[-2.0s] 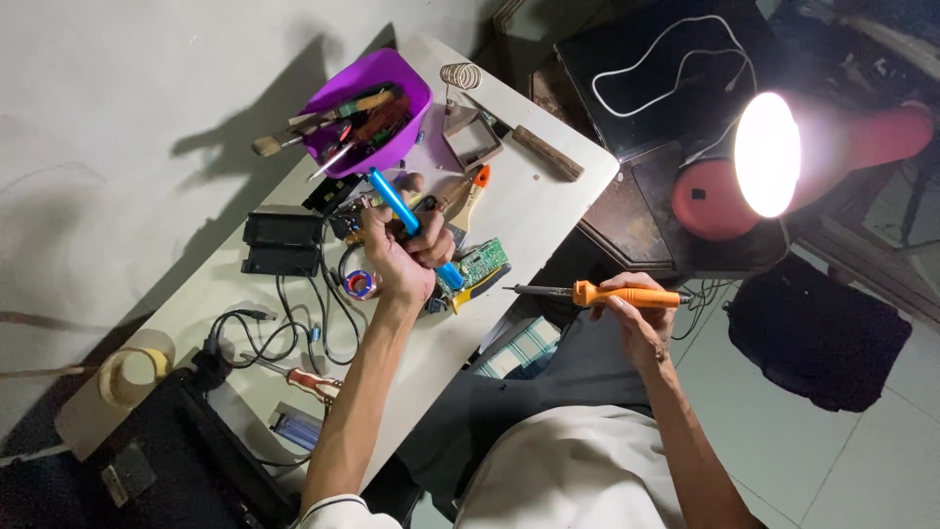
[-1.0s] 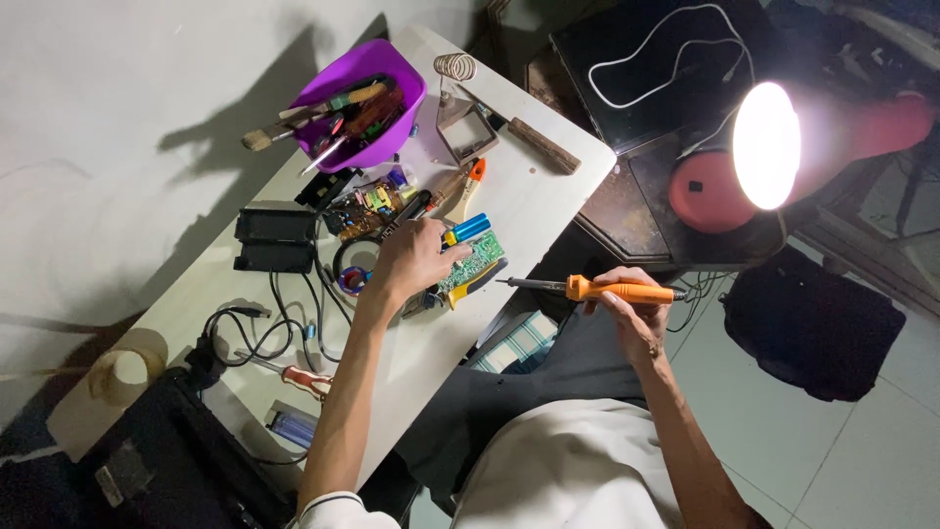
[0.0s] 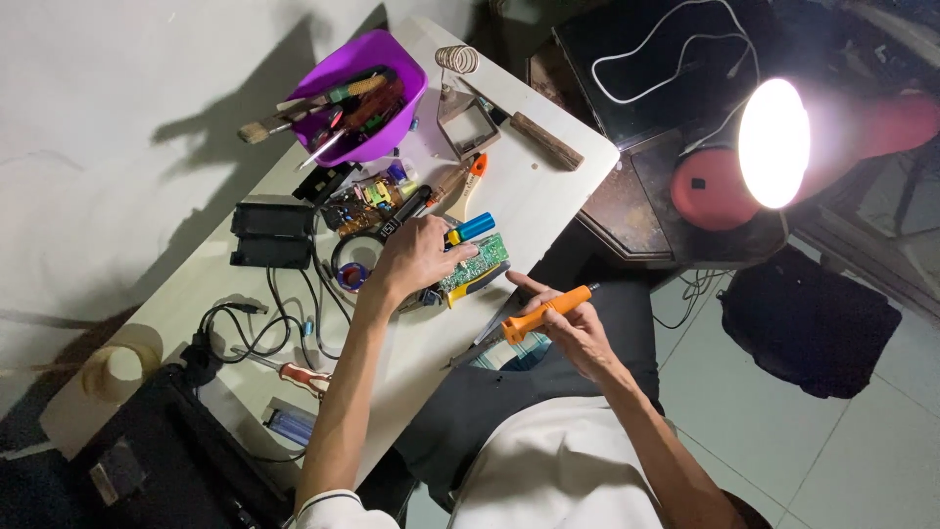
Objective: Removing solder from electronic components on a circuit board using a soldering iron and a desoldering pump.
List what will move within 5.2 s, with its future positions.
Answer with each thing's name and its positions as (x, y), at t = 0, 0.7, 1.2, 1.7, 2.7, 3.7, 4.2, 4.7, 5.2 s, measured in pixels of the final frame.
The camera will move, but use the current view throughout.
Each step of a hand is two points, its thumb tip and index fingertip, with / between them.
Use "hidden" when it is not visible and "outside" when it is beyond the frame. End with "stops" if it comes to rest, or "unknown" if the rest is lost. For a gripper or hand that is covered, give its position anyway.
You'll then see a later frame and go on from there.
blue desoldering pump: (449, 238) (448, 237) (448, 237) (448, 238) (450, 186) (456, 193) (452, 192) (470, 204) (478, 206)
orange soldering iron: (523, 325) (518, 325) (519, 325) (520, 324) (598, 289) (583, 292) (603, 280) (588, 246) (584, 253)
left hand: (471, 251)/(452, 251) (469, 249)/(450, 250) (467, 245)/(448, 251) (472, 252)/(450, 254) (441, 192)/(434, 158) (469, 196)/(457, 168) (467, 192)/(450, 157) (480, 201)/(461, 168) (483, 202)/(469, 173)
right hand: (544, 312)/(522, 313) (538, 314)/(518, 313) (537, 312)/(517, 311) (538, 312)/(519, 311) (597, 291)/(594, 282) (586, 301)/(583, 291) (619, 288)/(606, 265) (536, 281)/(567, 262) (542, 277)/(568, 267)

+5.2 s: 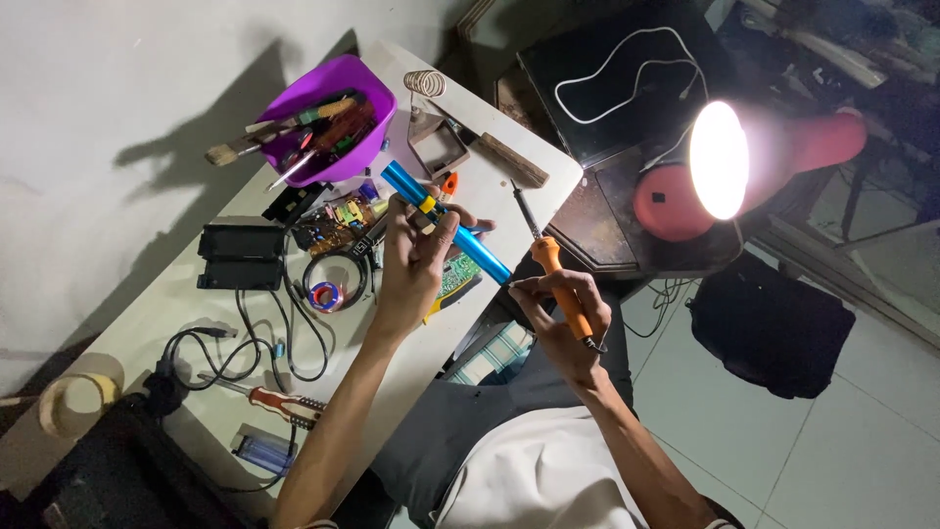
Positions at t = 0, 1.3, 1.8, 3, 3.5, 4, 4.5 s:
blue desoldering pump: (448, 223) (452, 223) (454, 223) (444, 218) (451, 221) (432, 212) (412, 205)
orange soldering iron: (552, 266) (546, 264) (550, 265) (538, 253) (544, 258) (552, 262) (575, 277)
left hand: (453, 220)/(438, 192) (456, 220)/(449, 189) (463, 220)/(454, 188) (459, 224)/(446, 190) (460, 227)/(446, 194) (445, 216)/(434, 182) (426, 213)/(410, 172)
right hand: (513, 291)/(537, 280) (516, 296)/(536, 279) (519, 296)/(537, 281) (509, 289)/(525, 270) (516, 289)/(531, 272) (536, 287)/(542, 273) (599, 280)/(582, 262)

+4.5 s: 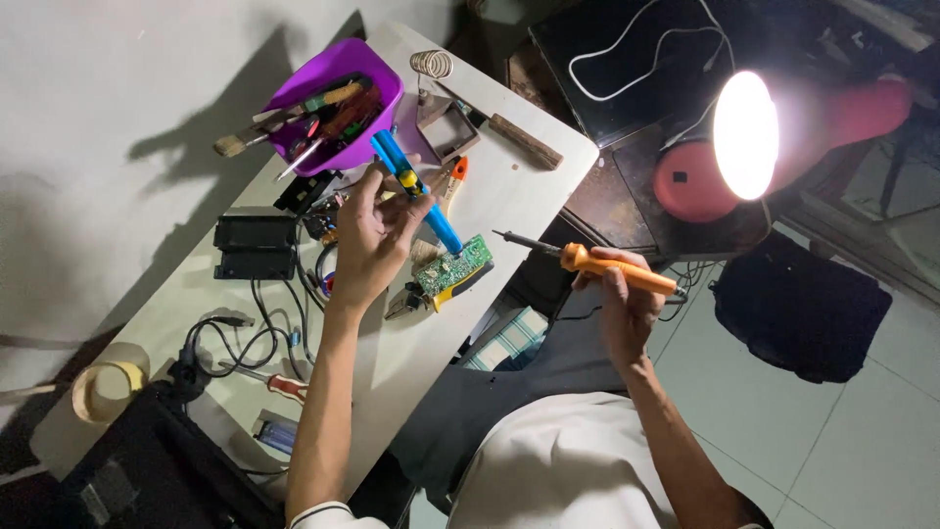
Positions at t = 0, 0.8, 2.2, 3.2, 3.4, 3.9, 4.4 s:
blue desoldering pump: (419, 193) (445, 201) (445, 202) (441, 202) (440, 204) (442, 205) (404, 213)
orange soldering iron: (589, 263) (578, 277) (574, 277) (573, 276) (572, 278) (575, 280) (597, 271)
left hand: (433, 201)/(416, 158) (456, 215)/(439, 180) (457, 213)/(440, 179) (453, 215)/(436, 184) (444, 220)/(426, 187) (447, 212)/(436, 184) (339, 190)/(400, 201)
right hand: (614, 266)/(597, 247) (590, 276)/(585, 262) (587, 273)/(580, 261) (587, 278)/(580, 265) (579, 277)/(576, 266) (587, 281)/(581, 269) (622, 273)/(608, 262)

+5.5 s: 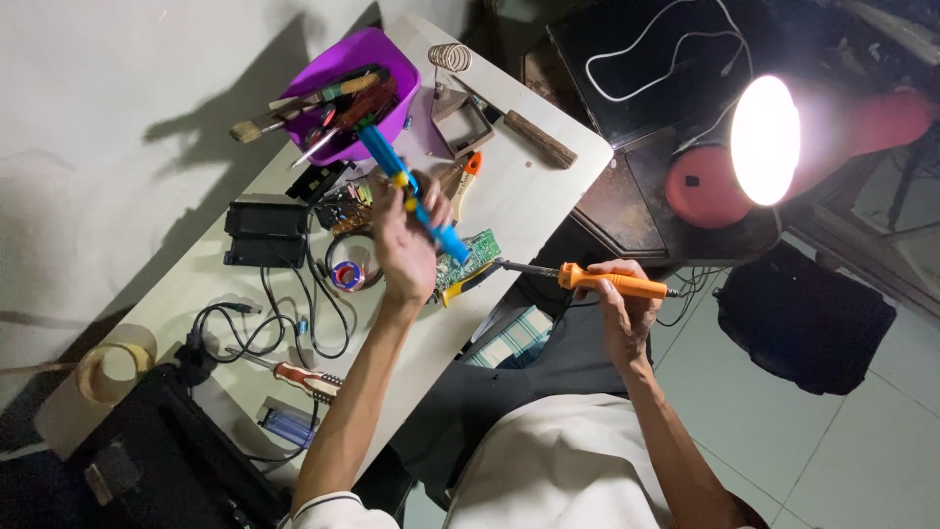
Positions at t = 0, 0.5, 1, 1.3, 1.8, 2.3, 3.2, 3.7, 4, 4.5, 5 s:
blue desoldering pump: (416, 197) (446, 195) (441, 196) (435, 196) (432, 197) (434, 212) (445, 246) (445, 243) (443, 243) (413, 212) (437, 190)
orange soldering iron: (583, 278) (577, 277) (577, 276) (577, 276) (586, 265) (574, 258) (535, 241) (535, 238) (533, 237) (574, 262) (588, 271)
paintbrush with orange-tipped handle: (460, 190) (460, 190) (460, 190) (460, 190) (460, 190) (460, 190) (460, 190) (472, 196) (483, 196) stops
left hand: (394, 190)/(410, 164) (459, 194)/(442, 147) (445, 191)/(439, 157) (438, 194)/(431, 166) (423, 184)/(421, 162) (456, 197)/(463, 186) (455, 257)/(440, 257) (460, 263)/(451, 241) (462, 262)/(449, 250) (432, 206)/(433, 190) (449, 189)/(448, 160)
right hand: (601, 277)/(592, 266) (595, 277)/(587, 265) (592, 278)/(585, 265) (593, 278)/(586, 265) (611, 273)/(597, 252) (566, 288)/(571, 262) (501, 272)/(520, 252) (499, 270)/(520, 246) (501, 267)/(519, 244) (573, 289)/(591, 245) (610, 274)/(603, 265)

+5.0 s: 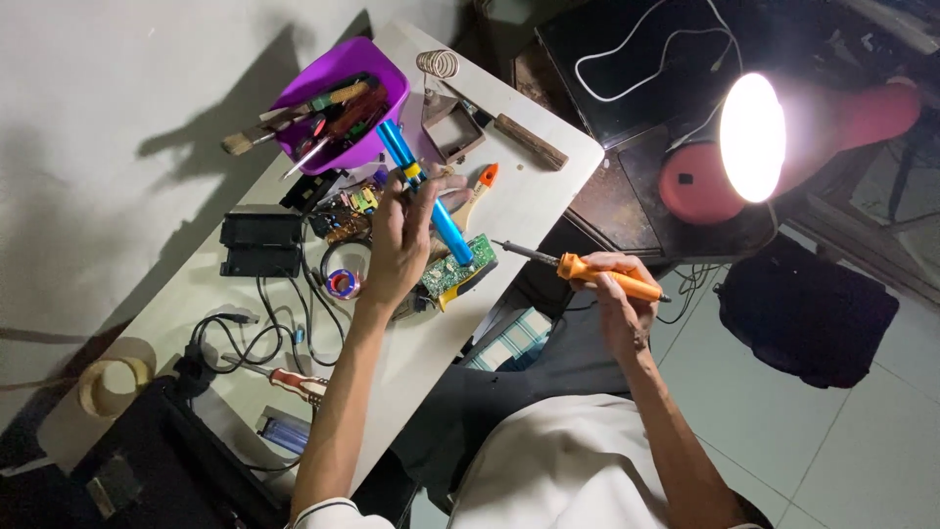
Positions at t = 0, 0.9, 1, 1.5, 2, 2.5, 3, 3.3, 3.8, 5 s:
blue desoldering pump: (426, 194) (438, 193) (439, 195) (444, 198) (445, 198) (444, 198) (446, 198) (448, 201) (453, 204) (402, 220)
left hand: (438, 193)/(437, 164) (452, 206)/(443, 184) (452, 205)/(444, 182) (456, 211)/(443, 187) (455, 211)/(443, 191) (459, 210)/(446, 187) (449, 214)/(438, 193) (458, 212)/(448, 192) (457, 214)/(442, 198) (324, 185)/(391, 234)
right hand: (603, 273)/(597, 264) (590, 278)/(603, 268) (587, 280)/(600, 269) (586, 282)/(597, 271) (587, 280)/(599, 270) (587, 279)/(600, 270) (585, 281)/(598, 272) (585, 282)/(598, 272) (584, 284)/(599, 273) (599, 280)/(607, 272)

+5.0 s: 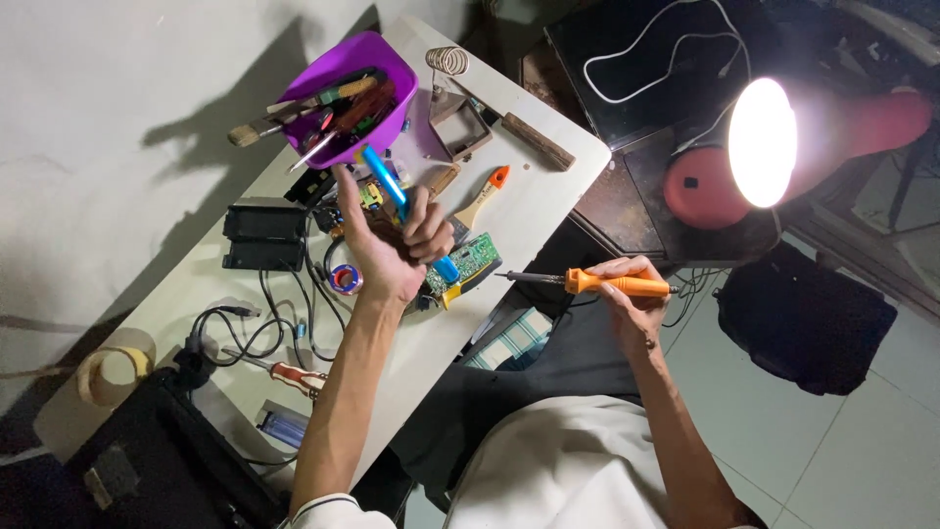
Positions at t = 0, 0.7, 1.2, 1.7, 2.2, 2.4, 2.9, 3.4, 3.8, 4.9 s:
blue desoldering pump: (410, 216) (414, 222) (416, 195) (421, 190) (434, 192) (431, 190) (437, 195) (437, 202) (429, 199) (439, 206)
orange soldering iron: (587, 282) (580, 279) (574, 278) (575, 277) (574, 283) (571, 285) (569, 287) (562, 290) stops
left hand: (333, 180)/(398, 230) (385, 201)/(416, 203) (408, 188)/(419, 169) (415, 176)/(420, 153) (440, 202)/(438, 177) (448, 206)/(438, 181) (453, 208)/(440, 183) (449, 216)/(438, 190) (435, 212)/(424, 189) (445, 221)/(430, 191)
right hand: (604, 282)/(612, 274) (594, 281)/(603, 273) (586, 281)/(594, 272) (585, 279)/(596, 272) (584, 286)/(596, 279) (581, 288)/(593, 281) (577, 290)/(591, 281) (571, 296)/(583, 287) stops

